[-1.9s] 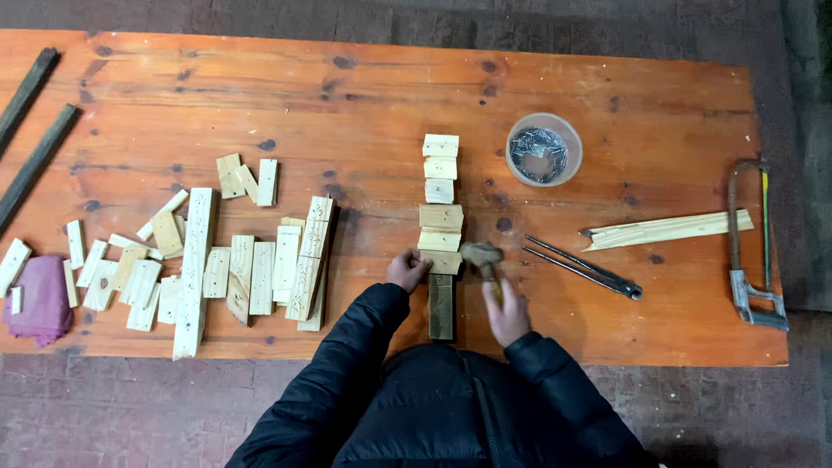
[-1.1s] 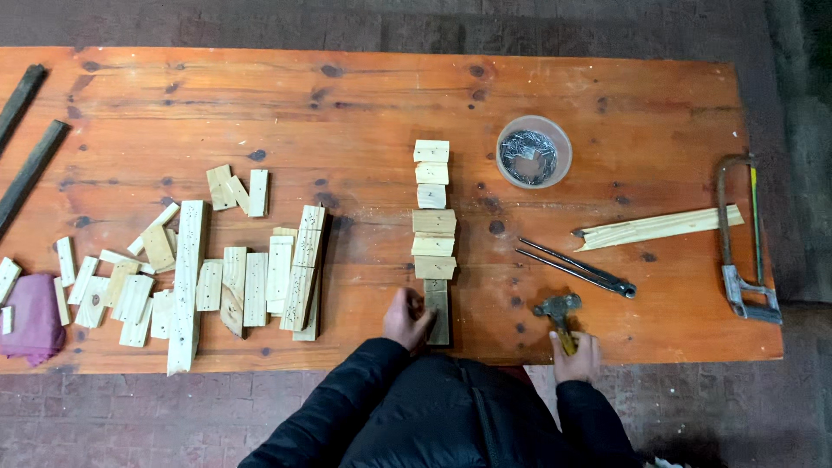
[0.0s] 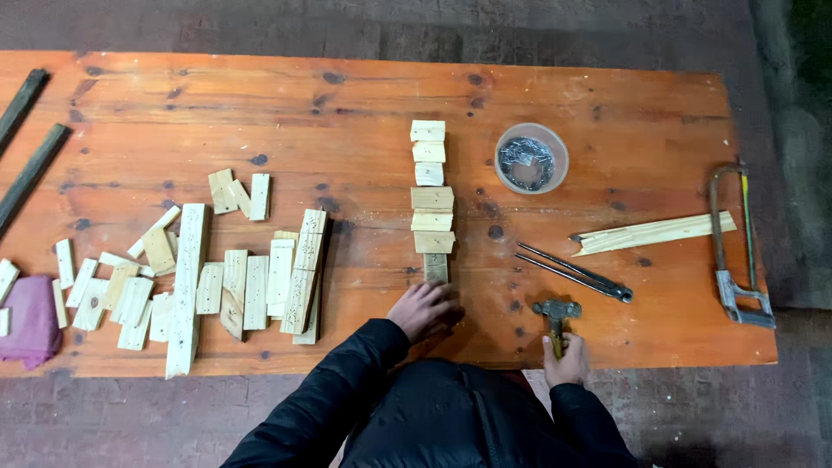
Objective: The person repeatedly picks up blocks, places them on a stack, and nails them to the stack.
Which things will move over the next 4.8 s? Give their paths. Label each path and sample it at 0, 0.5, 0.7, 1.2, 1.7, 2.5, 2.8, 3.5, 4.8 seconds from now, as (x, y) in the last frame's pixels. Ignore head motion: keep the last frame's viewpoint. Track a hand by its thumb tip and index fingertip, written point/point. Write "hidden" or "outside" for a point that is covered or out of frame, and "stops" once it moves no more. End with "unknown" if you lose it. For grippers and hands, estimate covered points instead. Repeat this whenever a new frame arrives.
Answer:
pale wooden block: (260, 196) (260, 196) (260, 196) (261, 192) (301, 190) (434, 261) stops
left hand: (449, 318)/(456, 300) (250, 259)/(257, 240) (239, 241)/(239, 231) (271, 213)/(253, 203) (303, 212)/(289, 202) (417, 272)/(415, 249) (421, 268)/(408, 250) (422, 267)/(407, 249) (408, 288)/(391, 288)
right hand: (547, 339)/(563, 336) (551, 330)/(567, 326) (551, 330)/(567, 325) (552, 328)/(569, 325) (551, 328)/(567, 324) (552, 327)/(567, 323) (552, 328)/(567, 323) (550, 326)/(569, 324) (509, 171)/(520, 175)

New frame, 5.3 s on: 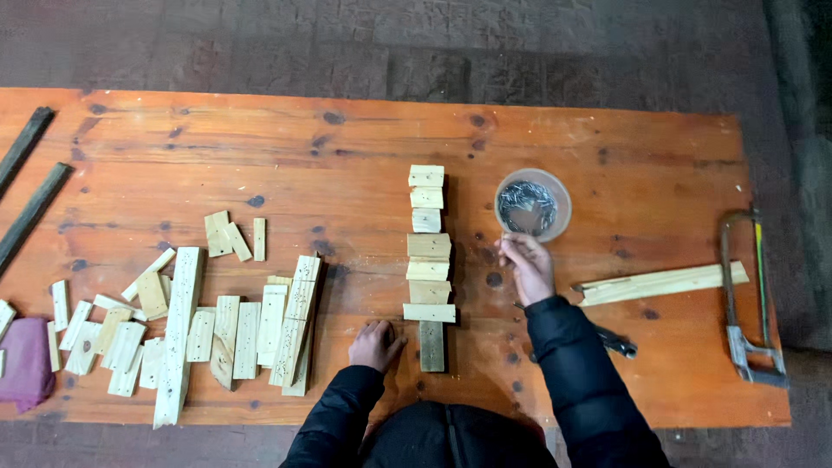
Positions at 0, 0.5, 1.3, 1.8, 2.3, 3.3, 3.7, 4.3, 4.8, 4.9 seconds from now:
yellow-handled hammer: (561, 377) (561, 377) (561, 377) (561, 377) (561, 377) (519, 365) (457, 343) (452, 342) (522, 365) (534, 376)
small steel nail: (502, 242) (475, 297) (433, 311) stops
left hand: (401, 340)/(387, 340) (396, 336)/(387, 339) (423, 346)/(429, 328) (428, 323)/(426, 319) (431, 321)/(428, 319) (415, 308)/(401, 307) (414, 312)/(405, 316) stops
right hand: (503, 244)/(505, 237) (480, 295)/(476, 286) (436, 316)/(435, 311) (434, 316)/(436, 309) (503, 323)/(511, 320) (511, 378)/(523, 381) (460, 358)/(472, 351) (455, 358)/(466, 356) (515, 381)/(532, 374) (532, 391)/(550, 386)

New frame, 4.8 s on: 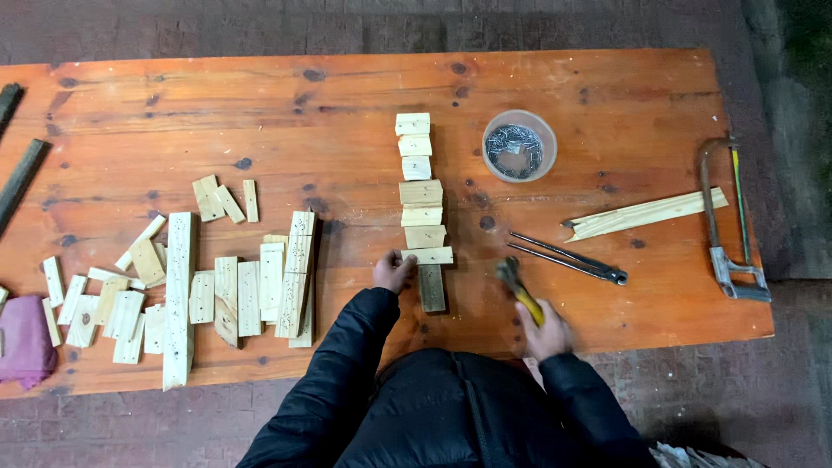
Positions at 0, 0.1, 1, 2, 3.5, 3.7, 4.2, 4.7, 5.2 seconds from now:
yellow-handled hammer: (520, 291) (531, 303) (535, 300) (535, 302) (537, 300) (538, 298) (536, 289) stops
small tan wooden block: (230, 204) (230, 204) (226, 205) (412, 260) (434, 272) stops
left hand: (412, 256)/(405, 264) (410, 255)/(404, 262) (235, 220)/(231, 218) (398, 271)/(398, 254) (423, 279)/(423, 277) (424, 280)/(423, 276) (400, 301)/(394, 298) (405, 301)/(395, 297) (407, 300)/(396, 297)
right hand: (514, 309)/(529, 303) (530, 319)/(547, 314) (536, 317)/(552, 307) (535, 317)/(551, 309) (538, 318)/(553, 307) (536, 314)/(554, 305) (531, 167)/(536, 165) (515, 147)/(516, 143) (518, 143)/(521, 137)

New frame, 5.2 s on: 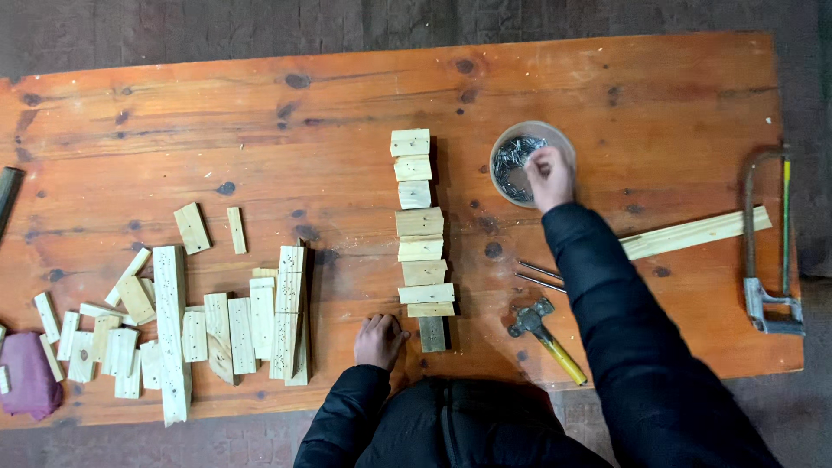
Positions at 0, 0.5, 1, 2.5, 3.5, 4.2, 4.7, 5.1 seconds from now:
yellow-handled hammer: (546, 338) (546, 338) (546, 338) (546, 338) (545, 340) (471, 338) (459, 345) (459, 348)
small steel nail: (528, 165) (446, 293) (432, 313) stops
left hand: (406, 334)/(393, 334) (400, 327)/(394, 326) (418, 309)/(410, 311) (415, 316)/(398, 313) (430, 316)/(428, 318) stops
right hand: (530, 164)/(535, 158) (452, 295)/(449, 289) (435, 317)/(433, 313) (434, 317)/(434, 312) (551, 337)/(568, 332) (472, 353)/(489, 338) (461, 357)/(473, 358) (459, 358)/(472, 362)

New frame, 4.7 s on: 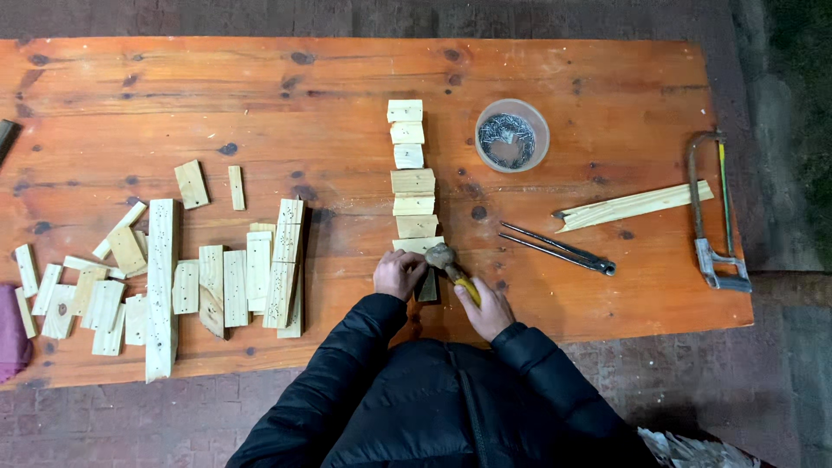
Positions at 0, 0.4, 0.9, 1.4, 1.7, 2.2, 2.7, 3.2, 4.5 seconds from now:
yellow-handled hammer: (455, 273) (456, 271) (461, 272) (454, 271) (456, 268) (458, 269) (451, 274) (476, 261) (520, 284)
left hand: (422, 262)/(421, 267) (421, 264)/(420, 265) (410, 259)/(402, 267) (408, 258)/(402, 265) (409, 258)/(406, 263) (407, 257)/(406, 263) (406, 259)/(405, 265) (405, 258)/(404, 266) (249, 211)/(259, 215)
right hand: (456, 289)/(465, 295) (455, 287)/(466, 295) (461, 289)/(470, 293) (456, 288)/(464, 293) (457, 283)/(466, 291) (459, 284)/(468, 291) (453, 288)/(464, 297) (472, 278)/(476, 277) (521, 297)/(532, 283)

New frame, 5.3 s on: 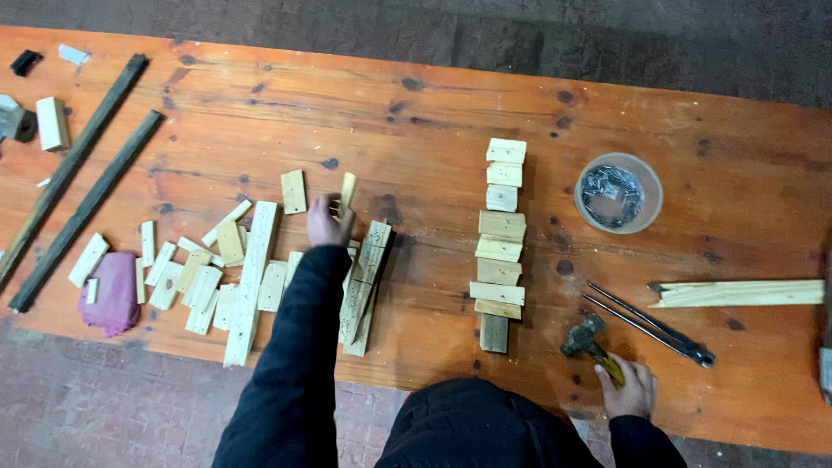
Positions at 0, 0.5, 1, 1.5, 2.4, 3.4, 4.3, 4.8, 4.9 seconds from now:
narrow tan wooden block: (347, 194) (498, 335) (496, 327) (494, 320) stops
small steel nail: hidden hidden hidden hidden hidden hidden (552, 264) (507, 321) (504, 320)
left hand: (346, 213)/(341, 204) (478, 341)/(486, 328) (475, 330)/(471, 317) (479, 319)/(471, 308) (450, 328)/(440, 324) (451, 329)/(439, 325) (452, 328)/(441, 325) (463, 315)/(457, 315) (475, 311)/(466, 312)
right hand: (599, 368)/(612, 354) (562, 339)/(566, 328) (514, 333)/(519, 329) (514, 326)/(519, 320) (615, 214)/(618, 209) (600, 197)/(605, 193) (560, 262)/(556, 251) (511, 325)/(511, 316) (508, 326)/(507, 319)

